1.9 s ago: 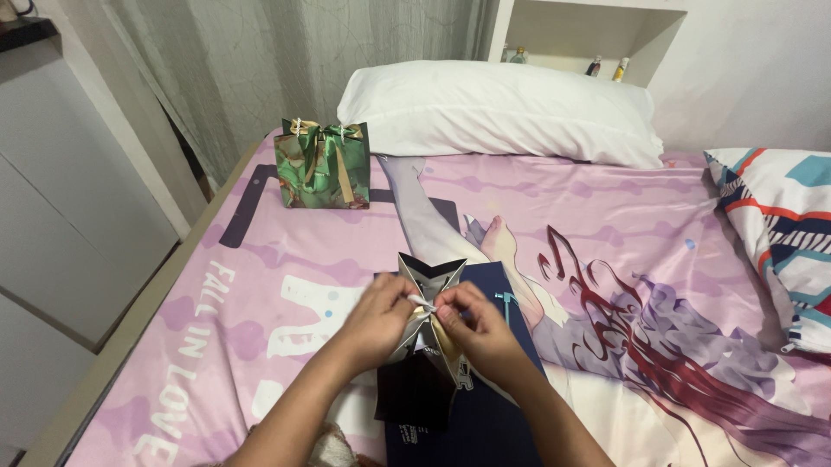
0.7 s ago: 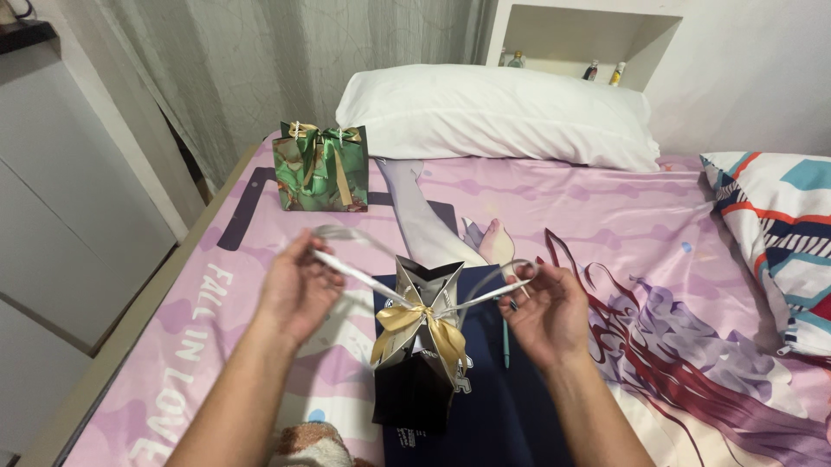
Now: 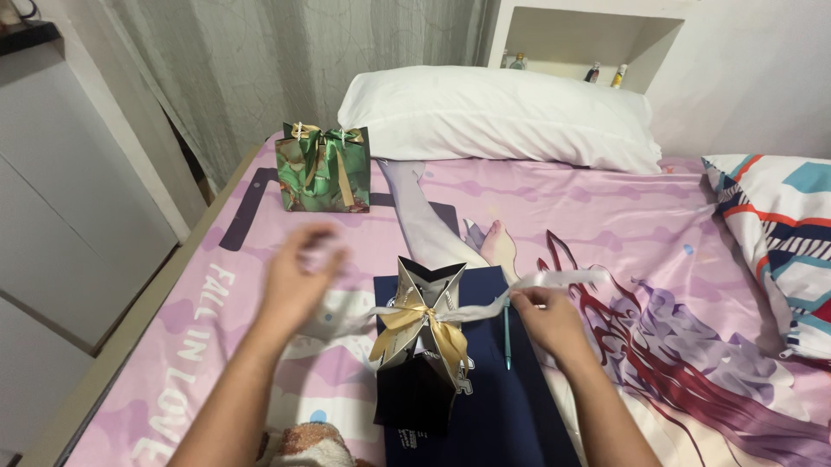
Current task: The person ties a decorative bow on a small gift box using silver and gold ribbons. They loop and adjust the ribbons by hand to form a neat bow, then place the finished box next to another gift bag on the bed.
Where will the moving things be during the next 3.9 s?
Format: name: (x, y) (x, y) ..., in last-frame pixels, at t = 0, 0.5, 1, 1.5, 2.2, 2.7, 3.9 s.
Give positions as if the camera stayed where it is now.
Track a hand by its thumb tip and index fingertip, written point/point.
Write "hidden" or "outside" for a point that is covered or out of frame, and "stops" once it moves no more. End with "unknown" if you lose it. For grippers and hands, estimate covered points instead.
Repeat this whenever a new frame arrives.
left hand: (348, 251)/(334, 229) (415, 307)/(412, 303) (413, 311)/(416, 308) (424, 316)/(421, 313) (421, 308)/(412, 303) (423, 318)/(420, 312) (425, 313)/(418, 310)
right hand: (515, 296)/(521, 297) (429, 327)/(431, 319) (450, 302)/(453, 302) (433, 325)/(438, 322) (428, 321)/(437, 314) stops

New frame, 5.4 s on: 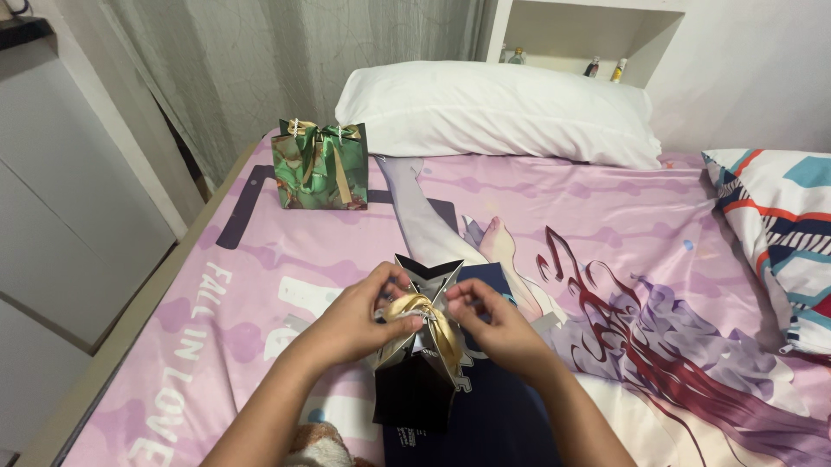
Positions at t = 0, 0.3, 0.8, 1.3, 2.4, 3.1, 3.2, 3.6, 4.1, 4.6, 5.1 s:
left hand: (424, 323)/(408, 286) (417, 321)/(403, 314) (421, 296)/(423, 291) (398, 272)/(395, 262) (374, 305)/(366, 303) (254, 305)/(256, 306) (246, 310)/(251, 310) (373, 278)/(375, 274) (420, 306)/(413, 304) (413, 294)/(423, 303) (422, 304)/(414, 305)
right hand: (448, 310)/(445, 302) (430, 319)/(435, 309) (448, 299)/(449, 296) (482, 287)/(480, 274) (465, 330)/(467, 328) (538, 338)/(545, 342) (550, 341)/(556, 346) (467, 307)/(469, 298) (430, 313)/(436, 311) (441, 309)/(440, 317) (438, 317)/(439, 321)

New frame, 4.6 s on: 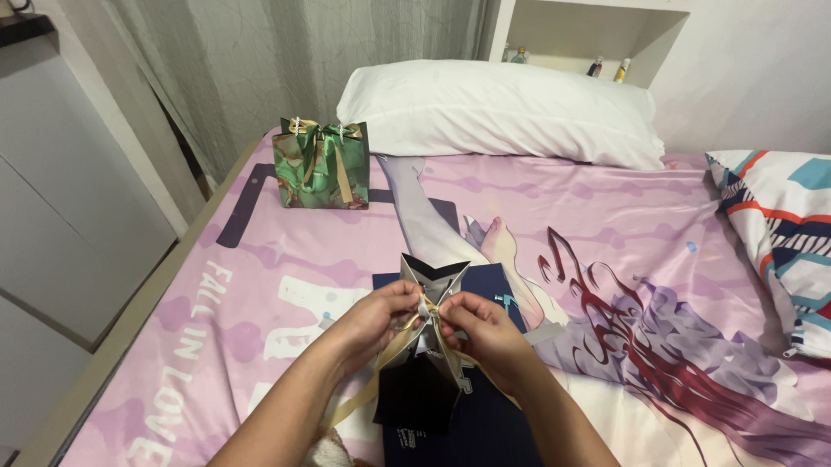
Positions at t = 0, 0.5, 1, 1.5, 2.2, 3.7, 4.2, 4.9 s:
gold ribbon: (428, 307) (429, 310) (428, 308) (424, 305) (422, 302) (410, 304) (426, 306) (433, 309)
left hand: (414, 293)/(423, 302) (423, 303)/(415, 304) (427, 311)/(400, 321) (415, 285)/(401, 305) (413, 298)/(410, 273) (350, 282)/(339, 283) (433, 308)/(429, 291) (428, 304)/(425, 295)

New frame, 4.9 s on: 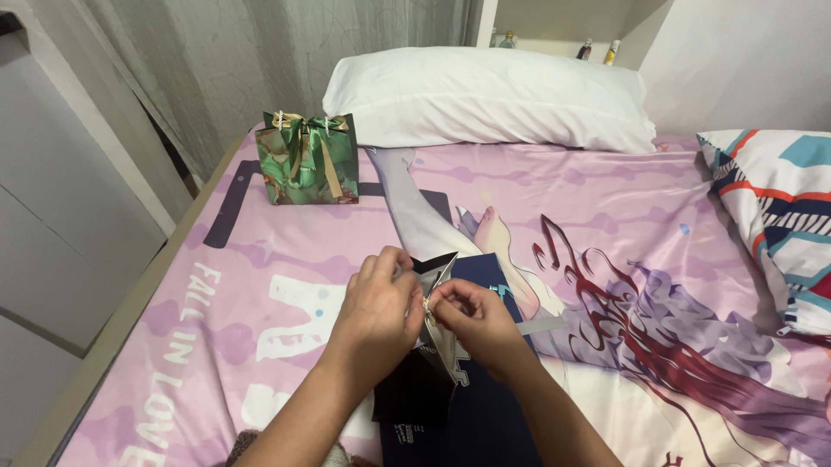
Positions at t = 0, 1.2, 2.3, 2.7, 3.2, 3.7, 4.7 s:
silver ribbon: (427, 309) (421, 311) (420, 318) (421, 317) (423, 318) (409, 317) (419, 318)
gold ribbon: (426, 304) (421, 305) (449, 306) (452, 306) (436, 322) (412, 304) (418, 311)
left hand: (420, 298)/(417, 289) (414, 307)/(407, 297) (406, 316)/(401, 308) (401, 308)/(394, 295) (388, 301)/(386, 300) (381, 289)/(383, 285) (417, 306)/(407, 306)
right hand: (431, 303)/(429, 307) (430, 309)/(433, 307) (435, 302)/(449, 275) (510, 283)/(502, 284) (499, 282)/(523, 257) (431, 318)/(434, 316) (425, 318)/(425, 308)

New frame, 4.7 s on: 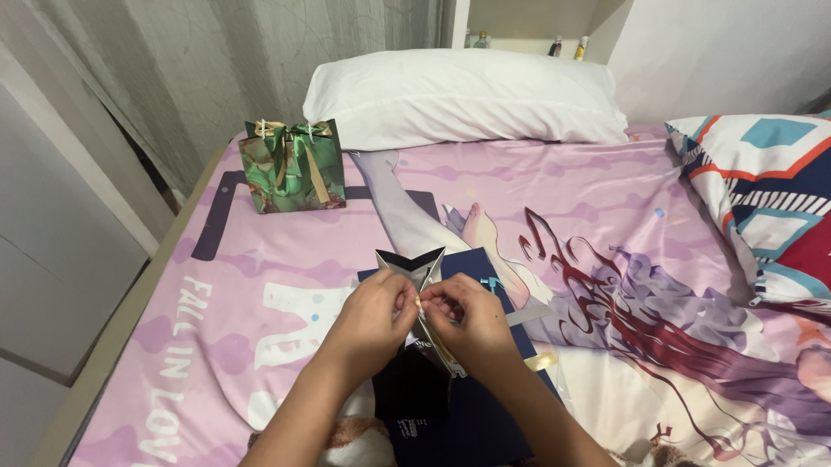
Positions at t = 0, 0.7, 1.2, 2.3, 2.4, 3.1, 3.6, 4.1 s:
gold ribbon: (418, 302) (419, 306) (418, 305) (417, 303) (417, 302) (413, 301) (411, 302) (396, 298)
left hand: (417, 297)/(407, 298) (415, 299)/(415, 292) (410, 296)/(405, 295) (409, 299)/(407, 302) (409, 298)/(405, 300) (404, 309)/(393, 303) (388, 307)/(385, 341) (317, 329)/(318, 332)
right hand: (425, 308)/(425, 299) (425, 306)/(425, 295) (425, 303)/(428, 293) (425, 311)/(428, 309) (431, 307)/(433, 304) (422, 315)/(430, 319) (453, 281)/(438, 297) (486, 300)/(488, 313)

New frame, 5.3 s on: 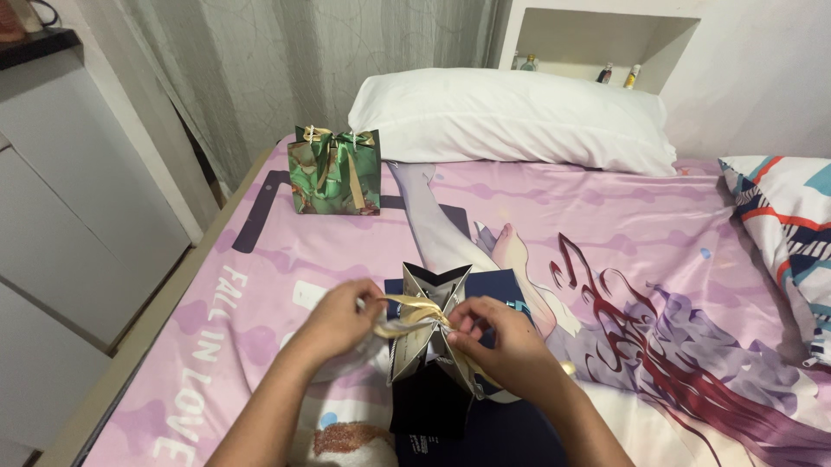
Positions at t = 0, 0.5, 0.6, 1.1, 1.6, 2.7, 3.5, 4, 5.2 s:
silver ribbon: (435, 324) (426, 315) (426, 315) (417, 312) (418, 315) (423, 311) (445, 319) (444, 324) (441, 315)
gold ribbon: (422, 313) (429, 311) (429, 311) (433, 310) (451, 310) (481, 326) (446, 315) (444, 320) (444, 313)
left hand: (382, 305)/(380, 309) (355, 263)/(359, 263) (358, 263)/(366, 266) (376, 269)/(386, 276) (396, 284)/(396, 275) (399, 279)/(396, 283) (439, 320)/(438, 305) (440, 317)/(435, 308) (433, 306)/(430, 301)
right hand: (447, 337)/(450, 326) (499, 293)/(492, 285) (522, 288)/(509, 293) (455, 318)/(449, 317) (508, 287)/(506, 296) (653, 243)/(649, 248) (447, 324)/(451, 314) (449, 324)/(449, 309) (455, 320)/(454, 317)

